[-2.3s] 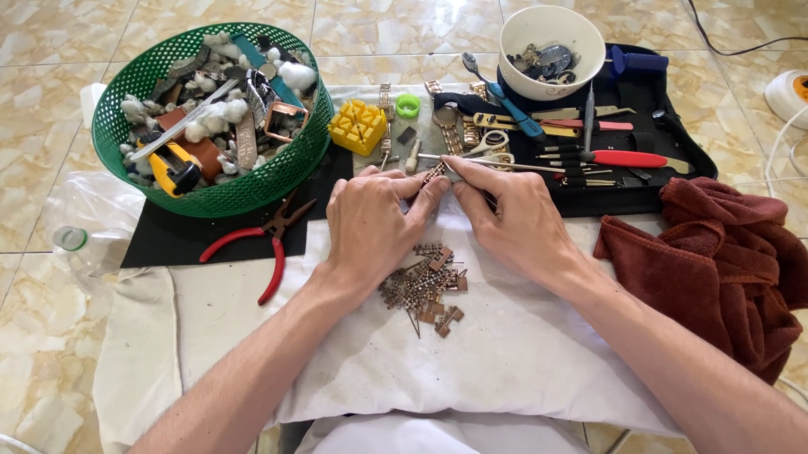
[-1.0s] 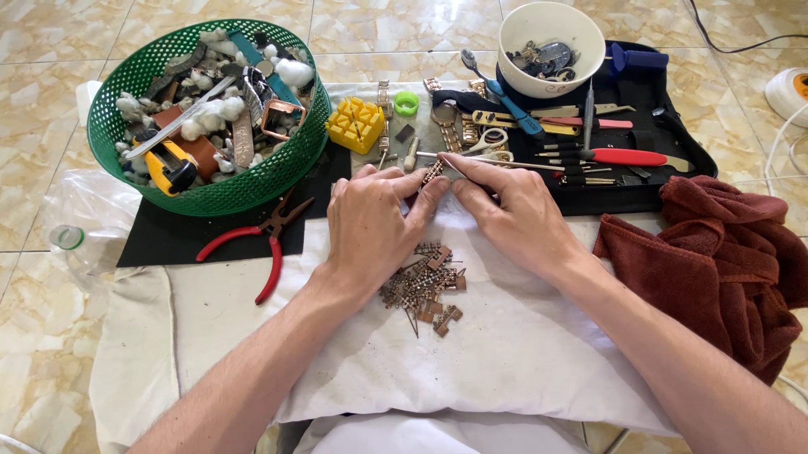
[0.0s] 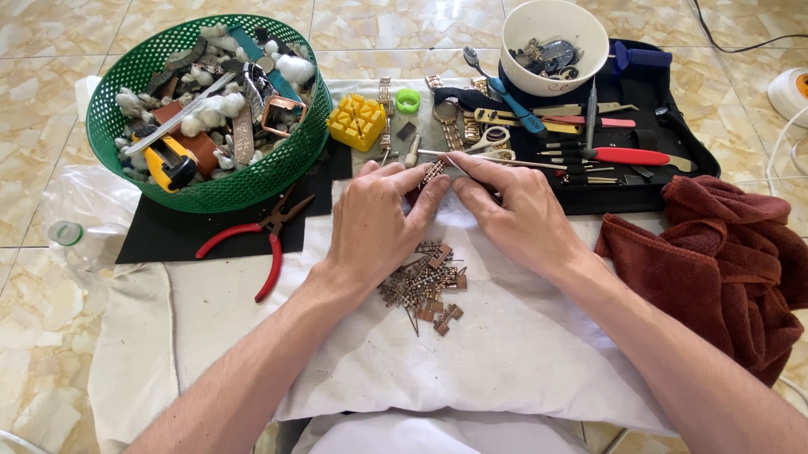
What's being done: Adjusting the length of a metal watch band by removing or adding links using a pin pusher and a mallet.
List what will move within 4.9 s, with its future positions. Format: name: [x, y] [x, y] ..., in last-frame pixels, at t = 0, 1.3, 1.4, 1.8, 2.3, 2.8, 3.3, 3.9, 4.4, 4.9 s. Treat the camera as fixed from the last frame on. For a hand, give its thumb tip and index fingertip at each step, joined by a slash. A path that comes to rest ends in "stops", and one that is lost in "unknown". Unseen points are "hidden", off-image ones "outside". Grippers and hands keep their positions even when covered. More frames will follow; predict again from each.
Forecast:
curved metal tweezers: [486, 189] [489, 190] [489, 190] [488, 189] [490, 191] [489, 190] [489, 189] [490, 189] [491, 190] [507, 182]
right hand: [461, 188]/[447, 155] [464, 192]/[441, 159] [464, 191]/[439, 157] [463, 190]/[444, 159] [463, 192]/[444, 159] [464, 191]/[446, 159] [465, 188]/[446, 159] [468, 190]/[443, 162] [465, 193]/[442, 161] [476, 169]/[463, 153]

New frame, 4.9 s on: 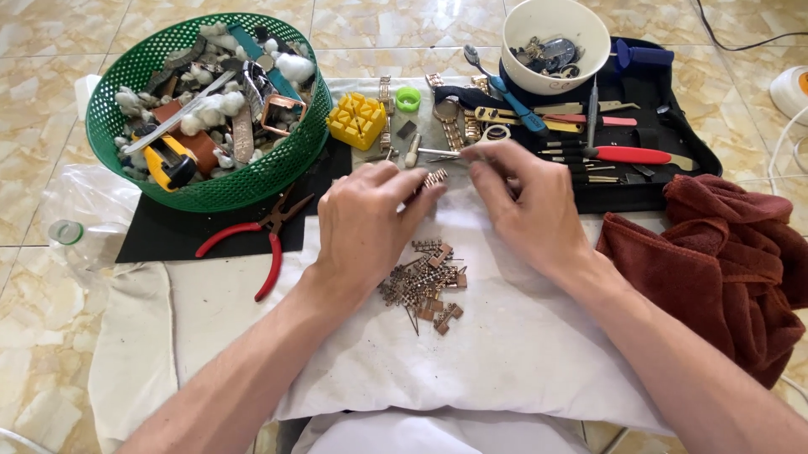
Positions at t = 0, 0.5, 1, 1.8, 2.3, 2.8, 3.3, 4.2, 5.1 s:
rose-gold watch case with band links: [432, 180] [430, 174] [432, 198] stops
curved metal tweezers: [502, 179] [489, 179] [478, 187] [493, 192] stops
small mallet with white tip: [454, 154] [454, 154] [454, 154] [462, 156] [460, 166] [474, 141] [487, 129] [481, 139] [481, 139]
thin metal pin pusher: [389, 154] [389, 154] [389, 154] [388, 158] [391, 152] [409, 146] [434, 156] [431, 144] [433, 147]
left hand: [436, 188]/[425, 173] [427, 178]/[425, 162] [445, 214]/[434, 194] [382, 173]/[379, 164] [389, 153]/[386, 151] [410, 145]/[406, 133] [439, 165]/[436, 151] [433, 158]/[436, 147] [436, 159]/[433, 152]
right hand: [474, 167]/[461, 151] [471, 168]/[467, 162] [469, 187]/[477, 166] [490, 164]/[489, 153] [488, 165]/[479, 149] [511, 144]/[497, 141] [523, 144]/[506, 136] [518, 149]/[503, 144] [517, 150]/[502, 144]

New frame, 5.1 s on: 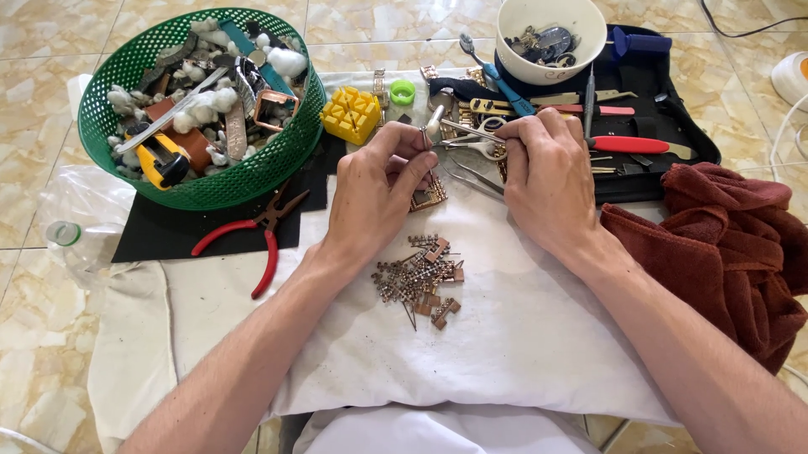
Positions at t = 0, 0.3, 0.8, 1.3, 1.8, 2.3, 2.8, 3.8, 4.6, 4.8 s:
small mallet with white tip: [473, 130] [474, 131] [474, 133] [473, 133] [473, 136] [472, 137] [471, 139] [513, 171] [531, 176] [536, 174]
thin metal pin pusher: [427, 140] [428, 145] [424, 144] [426, 145] [430, 148] [430, 149] [432, 151] [452, 174] stops
left hand: [430, 152]/[427, 145] [429, 157]/[430, 148] [430, 156]/[428, 149] [434, 158]/[428, 151] [438, 159]/[436, 151] [439, 161]/[436, 153] [442, 163]/[437, 154] [448, 178]/[457, 174] [444, 187]/[455, 173] [446, 188]/[456, 173]
right hand: [513, 143]/[497, 137] [509, 141]/[496, 136] [507, 142]/[494, 136] [506, 144]/[494, 138] [506, 145]/[493, 139] [503, 146]/[491, 140] [503, 145]/[491, 139] [536, 169]/[533, 182] [551, 177]/[552, 185] [552, 177]/[557, 187]

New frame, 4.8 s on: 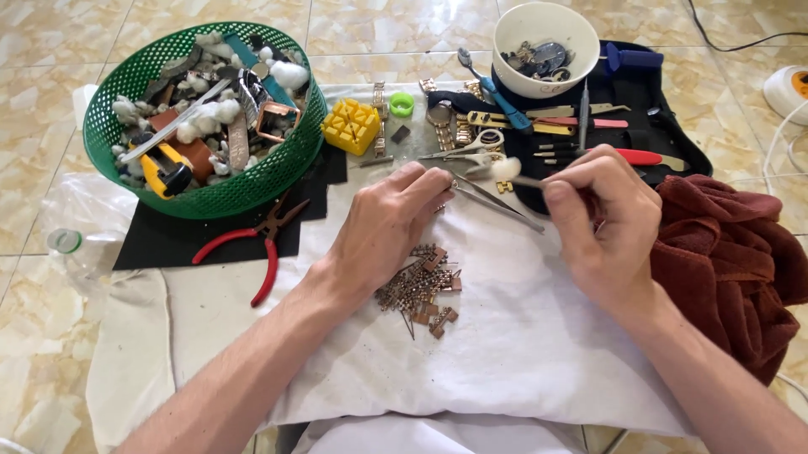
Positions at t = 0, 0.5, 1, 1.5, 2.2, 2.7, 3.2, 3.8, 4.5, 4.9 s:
rose-gold watch case with band links: [441, 206] [440, 203] hidden hidden hidden [428, 186] stops
small mallet with white tip: [532, 183] [531, 176] [521, 183] [507, 192] [509, 200] stops
thin metal pin pusher: [452, 185] [451, 184] [451, 187] [450, 190] [451, 196] [457, 214] stops
left hand: [444, 196]/[454, 182] [442, 195]/[450, 185] [443, 193]/[454, 186] [444, 198]/[448, 194] [442, 202]/[447, 194] [446, 210]/[446, 200] [438, 216]/[450, 204] [444, 211]/[448, 198] stops
right hand: [547, 185]/[552, 195] [546, 179]/[552, 189] [541, 189]/[541, 194] [530, 196]/[534, 202] stops

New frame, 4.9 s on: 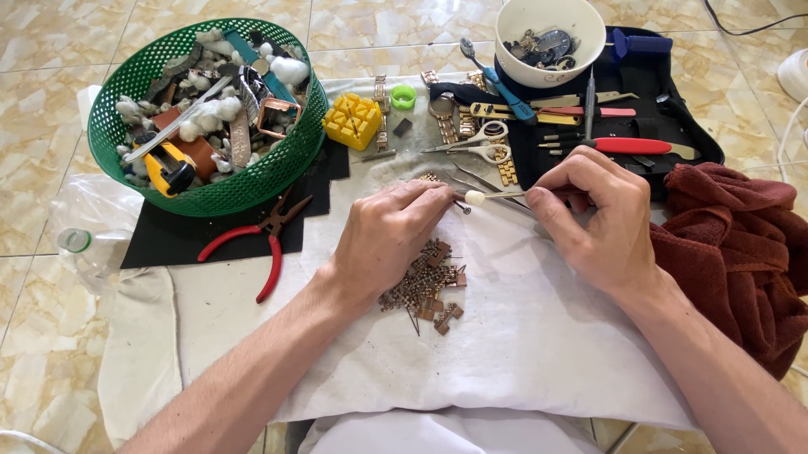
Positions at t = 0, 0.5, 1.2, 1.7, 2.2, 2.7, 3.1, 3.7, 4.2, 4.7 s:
small mallet with white tip: [505, 194] [514, 188] [513, 184] [508, 193] [517, 187] [510, 180] [504, 175] [472, 206] stops
thin metal pin pusher: [462, 206] [453, 190] [457, 191] [454, 187] [452, 189] [444, 177] [408, 149] stops
left hand: [444, 205]/[453, 188] [443, 192]/[450, 175] [441, 189]/[456, 183] [438, 189]/[458, 180] [440, 187]/[457, 178] [440, 184]/[448, 176] [410, 149]/[416, 142] [422, 151]/[425, 146] [419, 155]/[425, 151] [423, 160]/[428, 155]
right hand: [533, 195]/[538, 200] [539, 189]/[533, 188] [530, 177]/[526, 194] [531, 182]/[531, 202] [537, 178]/[533, 199] [538, 173]/[533, 194] [532, 173]/[530, 188] [494, 202]/[498, 201] stops

